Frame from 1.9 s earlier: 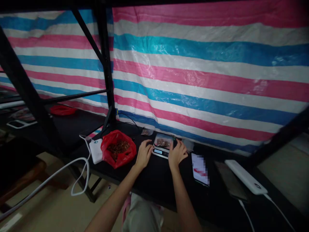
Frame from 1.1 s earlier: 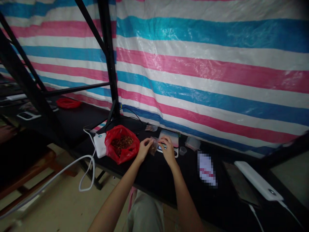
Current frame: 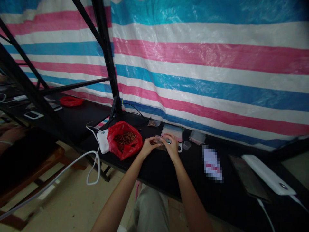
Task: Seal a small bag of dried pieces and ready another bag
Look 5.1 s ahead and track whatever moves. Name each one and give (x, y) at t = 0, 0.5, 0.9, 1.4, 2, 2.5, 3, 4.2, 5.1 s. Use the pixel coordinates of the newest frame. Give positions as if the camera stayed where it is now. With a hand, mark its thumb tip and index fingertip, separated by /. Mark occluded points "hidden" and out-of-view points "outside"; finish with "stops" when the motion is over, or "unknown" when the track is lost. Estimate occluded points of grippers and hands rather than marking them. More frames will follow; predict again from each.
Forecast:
small clear bag of dried pieces: (160, 144) (163, 142) (161, 143) (155, 144) (156, 145) (158, 145) (158, 146) (158, 146) (153, 118)
left hand: (162, 145)/(160, 139) (160, 143)/(160, 139) (158, 139)/(159, 138) (155, 136)/(154, 136) (153, 135)/(153, 137) (155, 136)/(156, 138) (156, 137)/(156, 138) (156, 138)/(157, 139) (155, 136)/(158, 139)
right hand: (161, 138)/(162, 138) (165, 136)/(166, 136) (163, 138)/(163, 138) (160, 138)/(160, 138) (161, 138)/(159, 138) (162, 138)/(161, 139) (160, 139)/(160, 139) (161, 138)/(160, 139) (179, 117)/(177, 116)

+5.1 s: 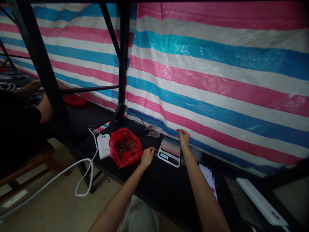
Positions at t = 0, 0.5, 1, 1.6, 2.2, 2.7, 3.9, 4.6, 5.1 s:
empty small clear zip bag: hidden (193, 153) (192, 153) (148, 140) (152, 146) (153, 147) (158, 145) (159, 146) (157, 146)
left hand: (155, 148)/(157, 151) (156, 149)/(159, 152) (152, 145)/(153, 143) (156, 151)/(155, 149) (157, 149)/(157, 154) (159, 152)/(160, 155) (159, 152)/(158, 152) (159, 150)/(157, 154) (159, 152)/(160, 152)
right hand: (180, 131)/(177, 130) (199, 163)/(197, 159) (200, 157)/(198, 156) (158, 149)/(153, 145) (159, 153)/(156, 147) (162, 153)/(160, 151) (161, 152)/(159, 150) (163, 150)/(163, 151) (164, 151)/(162, 148)

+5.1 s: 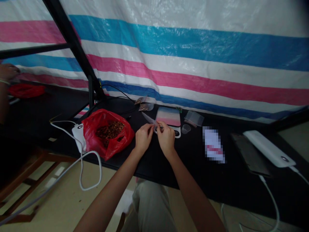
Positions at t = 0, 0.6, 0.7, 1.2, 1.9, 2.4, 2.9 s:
empty small clear zip bag: (150, 121) (149, 120) (149, 121) (150, 122) (159, 127) (155, 128) (153, 129)
left hand: (153, 128)/(156, 126) (153, 128)/(152, 130) (153, 128)/(153, 130) (151, 131)/(153, 135) (162, 139)/(160, 120) (158, 133)/(154, 119) (158, 133)/(156, 122)
right hand: (159, 125)/(157, 122) (158, 126)/(157, 123) (157, 126)/(157, 125) (163, 122)/(161, 123) (166, 123)/(162, 121) (161, 124)/(159, 119) (155, 130)/(155, 130)

